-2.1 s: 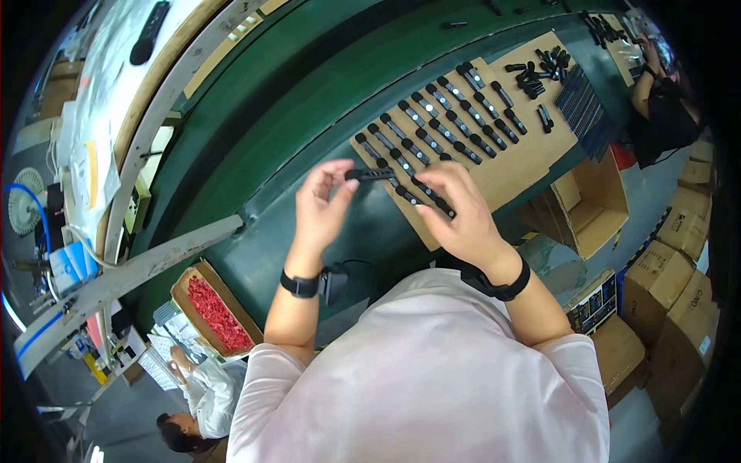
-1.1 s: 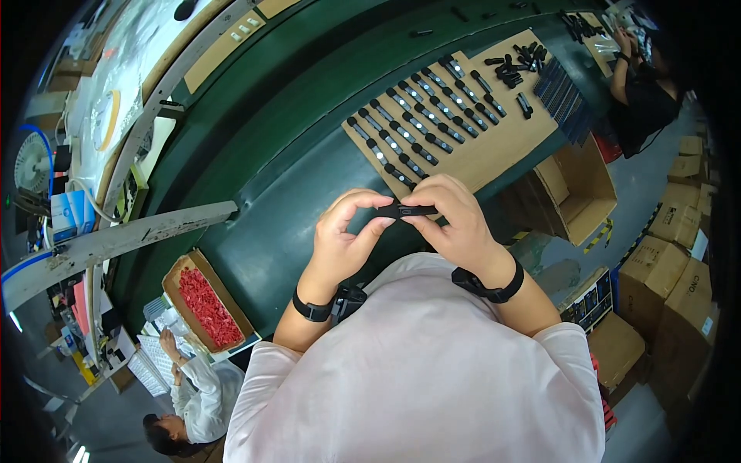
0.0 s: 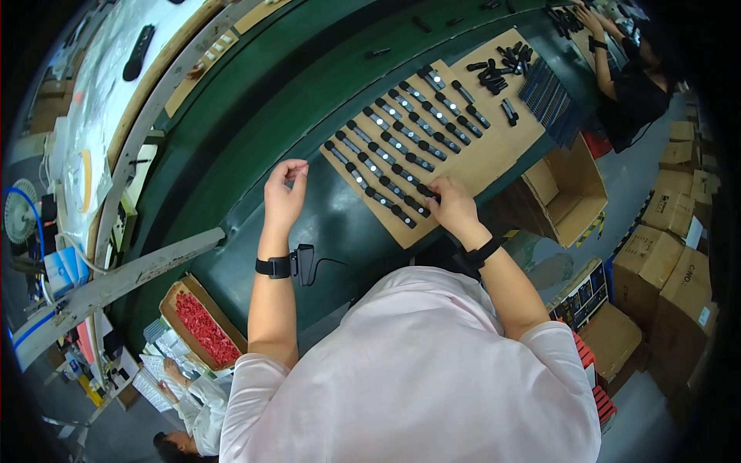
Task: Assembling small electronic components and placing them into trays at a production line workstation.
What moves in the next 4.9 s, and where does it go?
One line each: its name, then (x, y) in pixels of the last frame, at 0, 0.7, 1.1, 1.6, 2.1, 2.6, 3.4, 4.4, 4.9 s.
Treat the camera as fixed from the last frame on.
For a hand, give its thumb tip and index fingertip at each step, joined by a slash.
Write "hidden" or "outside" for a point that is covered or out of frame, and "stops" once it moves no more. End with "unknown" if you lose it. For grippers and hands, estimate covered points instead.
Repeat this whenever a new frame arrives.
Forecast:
small black clip-on microphone: (508, 112) (503, 114) (499, 116) (526, 172) (478, 270) (466, 289) (451, 257) (435, 187) (433, 188)
small black clip-on microphone: (377, 52) (377, 52) (377, 52) (377, 52) (377, 52) (377, 52) (377, 52) (377, 52) (274, 128)
left hand: (304, 171)/(302, 165) (301, 220)/(299, 217) (311, 213)/(309, 210) (410, 205)/(405, 189) (418, 246)/(410, 228) (415, 256)/(406, 239) (410, 242)/(410, 226) (255, 168)/(255, 165) (274, 139)/(269, 132)
right hand: (431, 198)/(435, 188) (497, 123)/(501, 118) (491, 123)/(496, 117) (477, 188)/(481, 165) (445, 241)/(430, 217) (432, 250)/(428, 227) (439, 238)/(427, 216) (435, 191)/(440, 181) (469, 209)/(474, 198)

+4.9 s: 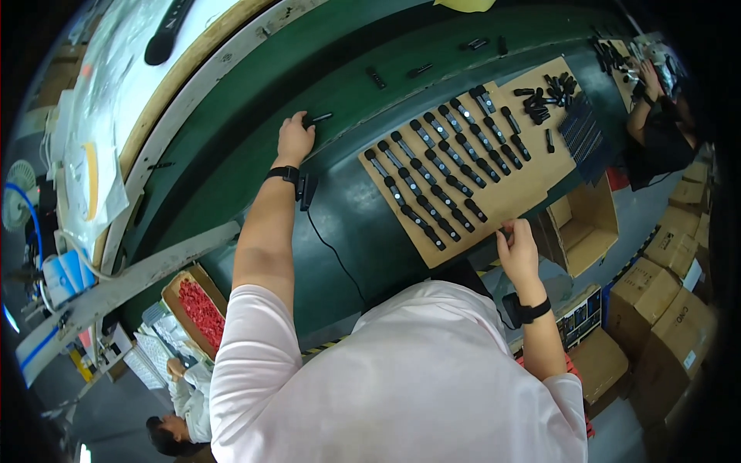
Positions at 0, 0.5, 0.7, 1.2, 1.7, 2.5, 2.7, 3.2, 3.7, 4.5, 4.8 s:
small black clip-on microphone: (317, 118) (354, 175) (389, 231) (407, 251) (467, 206) (494, 209) stops
small black clip-on microphone: (376, 78) (376, 78) (376, 78) (376, 78) (376, 78) (321, 113) (317, 113) (391, 187) (440, 250) (510, 192) (501, 196)
left hand: (309, 126)/(304, 118) (343, 189)/(334, 174) (371, 245)/(359, 227) (389, 263)/(384, 251) (368, 191)/(365, 182) (327, 120)/(316, 122) (322, 122)/(310, 125) (372, 198)/(360, 186) (419, 255)/(407, 237) (341, 174)/(336, 171) (294, 160)/(291, 158)
right hand: (500, 235)/(507, 225) (430, 217)/(430, 200) (394, 247)/(392, 225) (409, 263)/(410, 250) (468, 220)/(469, 209) (502, 218)/(508, 209) (506, 221)/(511, 212) (447, 215)/(445, 197) (457, 250)/(452, 226) (501, 198)/(505, 188) (501, 203)/(506, 194)

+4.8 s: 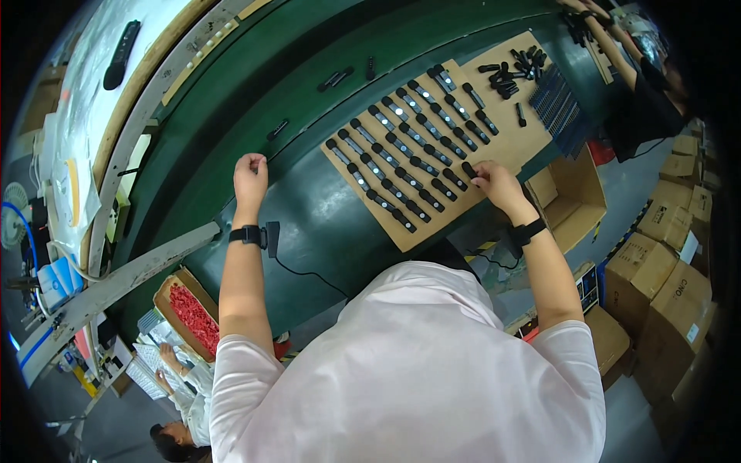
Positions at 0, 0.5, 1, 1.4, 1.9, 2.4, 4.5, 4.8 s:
small black clip-on microphone: (278, 130) (241, 137) (317, 193) (366, 263) (382, 268) (447, 175) (487, 170) (487, 170)
small black clip-on microphone: (370, 68) (370, 68) (370, 68) (370, 68) (370, 68) (370, 68) (334, 176) (384, 265)
small black clip-on microphone: hidden hidden hidden hidden hidden hidden (325, 182) (321, 247)
small black clip-on microphone: hidden hidden hidden hidden hidden hidden (312, 188) (306, 249)
left hand: (264, 160)/(261, 159) (262, 146)/(255, 141) (323, 180)/(326, 171) (360, 237)/(356, 222) (365, 237)/(363, 223) (331, 184)/(328, 172) (337, 179)/(322, 176) (359, 257)/(341, 233)
right hand: (475, 182)/(479, 172) (484, 180)/(487, 171) (402, 202)/(396, 176) (382, 238)/(381, 218) (393, 239)/(395, 224) (449, 183)/(452, 171) (411, 197)/(404, 171) (392, 249)/(384, 220)

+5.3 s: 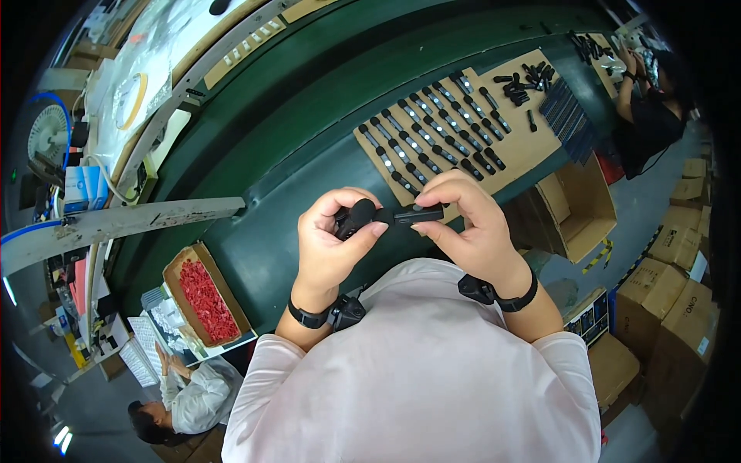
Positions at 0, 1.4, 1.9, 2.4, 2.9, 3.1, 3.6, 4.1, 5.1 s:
small black clip-on microphone: (410, 215) (513, 189) (492, 158) (484, 158) (499, 153) stops
small black clip-on microphone: (355, 219) (508, 187) (452, 190) (481, 189) (541, 177) (558, 172) (551, 177) (550, 178) (503, 148)
small black clip-on microphone: (342, 216) hidden hidden (434, 208) (447, 200) (454, 195) (453, 206) (456, 207) (408, 199)
left hand: (382, 228)/(369, 209) (479, 205)/(472, 192) (432, 205)/(434, 213) (456, 205)/(452, 196) (500, 205)/(484, 177) (490, 210)/(471, 175) (481, 206)/(481, 185) (478, 206)/(488, 187) (414, 202)/(416, 185)
right hand: (418, 229)/(420, 200) (495, 194)/(479, 191) (490, 161)/(490, 155) (484, 159)/(486, 151) (506, 203)/(496, 195) (514, 201)/(510, 181) (503, 208)/(504, 177) (506, 201)/(497, 177) (493, 158)/(497, 151)

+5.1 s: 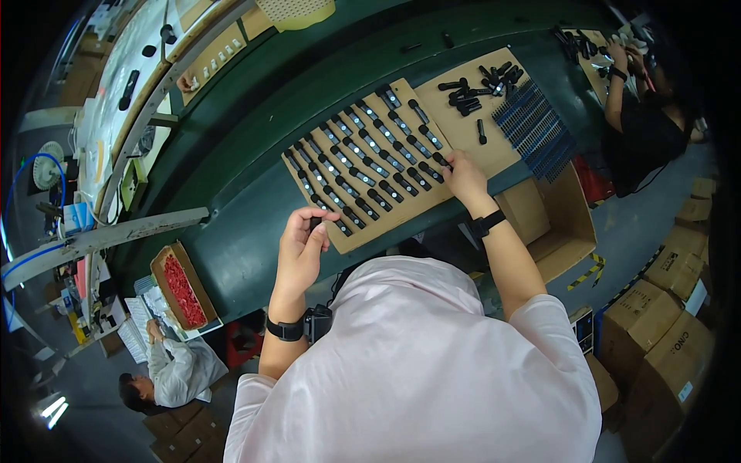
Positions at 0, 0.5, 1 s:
small black clip-on microphone: (316, 225) (311, 209) (314, 210)
left hand: (323, 227)/(325, 210) (316, 215)/(318, 192) (316, 214)/(318, 195)
right hand: (446, 168)/(451, 160) (492, 207)/(500, 199) (499, 238)/(504, 235)

